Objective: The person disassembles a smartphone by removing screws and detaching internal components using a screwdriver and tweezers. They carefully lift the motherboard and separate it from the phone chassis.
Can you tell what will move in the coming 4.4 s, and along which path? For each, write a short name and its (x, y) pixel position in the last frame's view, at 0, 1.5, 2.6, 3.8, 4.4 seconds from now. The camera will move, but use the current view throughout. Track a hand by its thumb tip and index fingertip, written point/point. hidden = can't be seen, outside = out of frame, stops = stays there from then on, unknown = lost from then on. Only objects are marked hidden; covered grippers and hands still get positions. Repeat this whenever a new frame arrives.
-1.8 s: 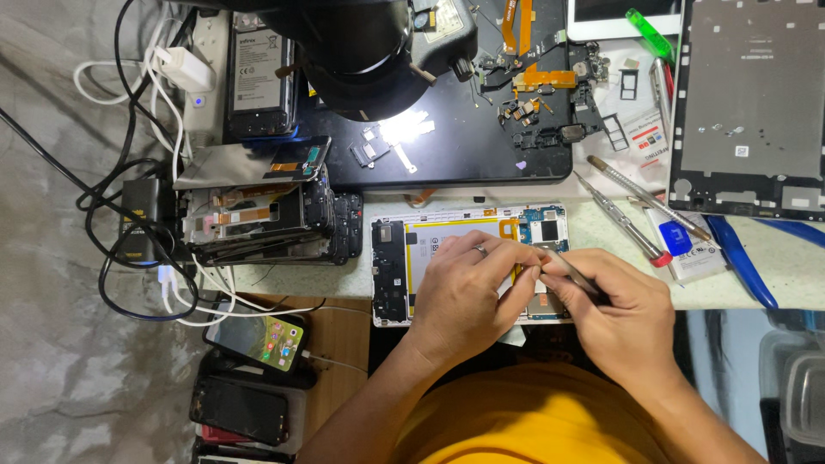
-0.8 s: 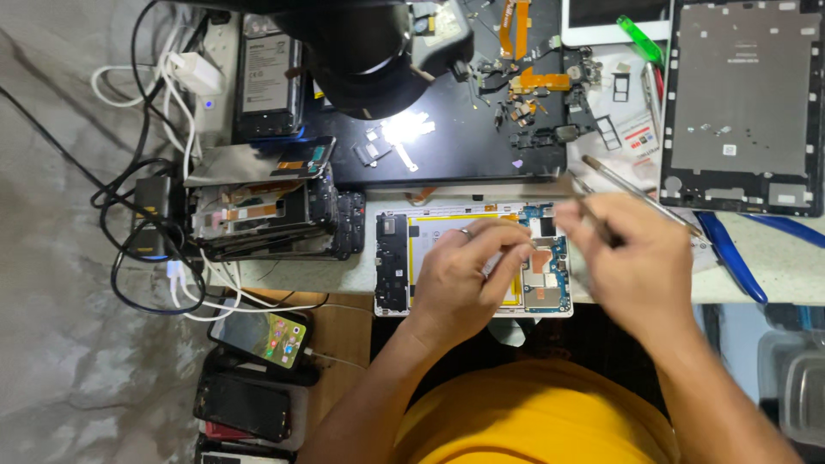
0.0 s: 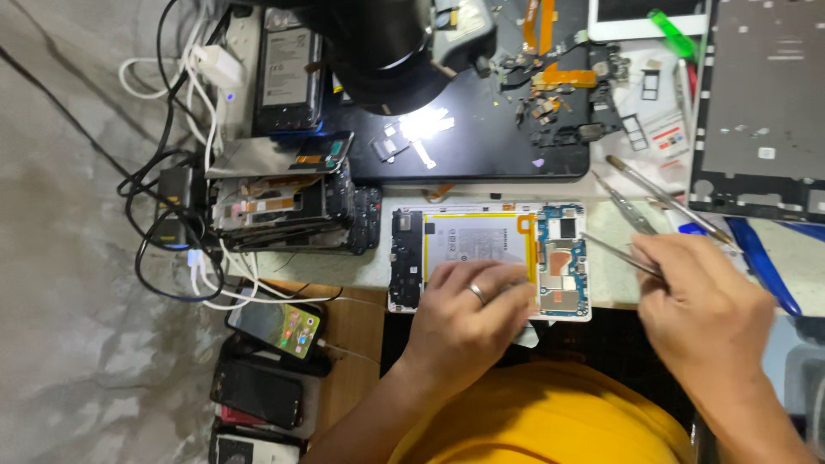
metal tweezers: (632, 262) (696, 319) (666, 330) hidden (617, 240)
left hand: (529, 305)/(529, 287) (551, 326)/(539, 285) (573, 348)/(556, 239) (573, 344)/(574, 246) (569, 344)/(561, 240)
right hand: (652, 257)/(645, 241) (641, 309)/(653, 292) (624, 315)/(630, 297) (647, 263)/(635, 262) (590, 266)/(592, 250)

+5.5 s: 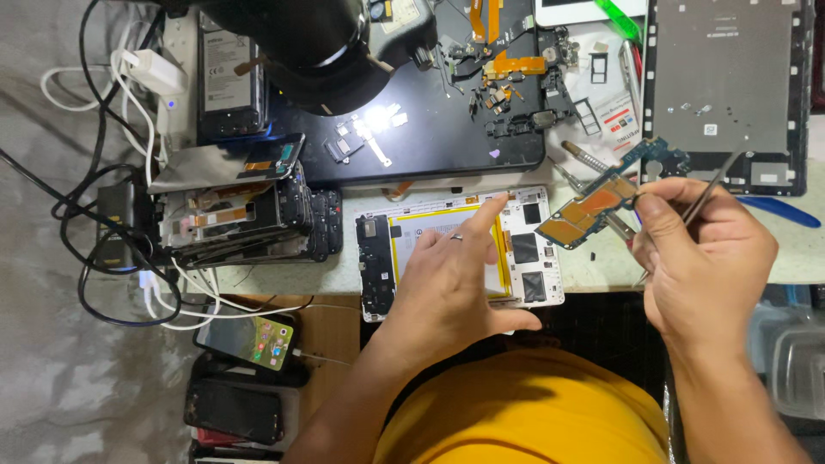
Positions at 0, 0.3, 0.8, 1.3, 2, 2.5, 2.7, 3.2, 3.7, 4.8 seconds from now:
blue motherboard: (608, 197) (570, 226) (516, 248) (521, 242) (505, 220) (491, 217) (490, 217) (489, 221) (508, 211) (508, 215)
metal tweezers: (697, 208) (667, 262) (578, 291) (580, 198) (562, 195) stops
metal precision knife: (590, 161) (590, 161) (590, 161) (590, 161) (590, 161) (590, 161) (590, 161) (590, 161) (642, 171) (731, 245)
small metal shield cover: hidden hidden (520, 249) (522, 245) (523, 231) hidden hidden hidden (504, 216) (508, 216)
left hand: (532, 329)/(500, 202) (481, 236)/(490, 201) (482, 230)/(486, 192) (483, 229)/(485, 191) (484, 230)/(482, 217) (486, 240)/(490, 200) (485, 241)/(488, 205) (488, 248)/(485, 213) (476, 232)/(455, 188) (493, 234)/(479, 210)
right hand: (641, 199)/(649, 195) (621, 227)/(624, 219) (591, 260)/(566, 246) (593, 226)/(606, 199) (561, 237)/(565, 215) (516, 246)/(524, 217) (511, 246)/(519, 218) (513, 235)/(514, 210) (696, 209)/(715, 208) (637, 238)/(642, 224)

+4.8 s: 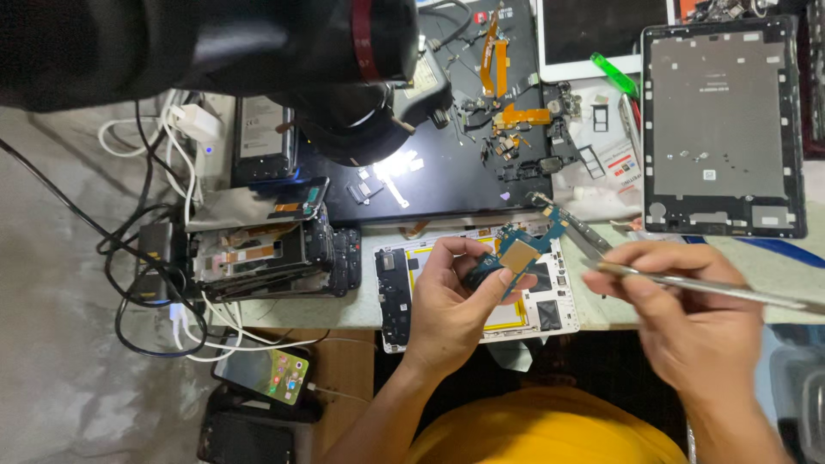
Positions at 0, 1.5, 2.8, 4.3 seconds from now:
metal precision knife: (715, 287) (640, 292) (628, 273) (663, 267)
small metal shield cover: (518, 255) (517, 257) (516, 260) (510, 277)
left hand: (505, 272)/(491, 249) (502, 275)/(503, 246) (503, 275)/(505, 249) (497, 275)/(510, 268)
right hand: (640, 278)/(644, 264) (581, 279)/(584, 265) (587, 264)/(580, 256) (600, 284)/(586, 274)

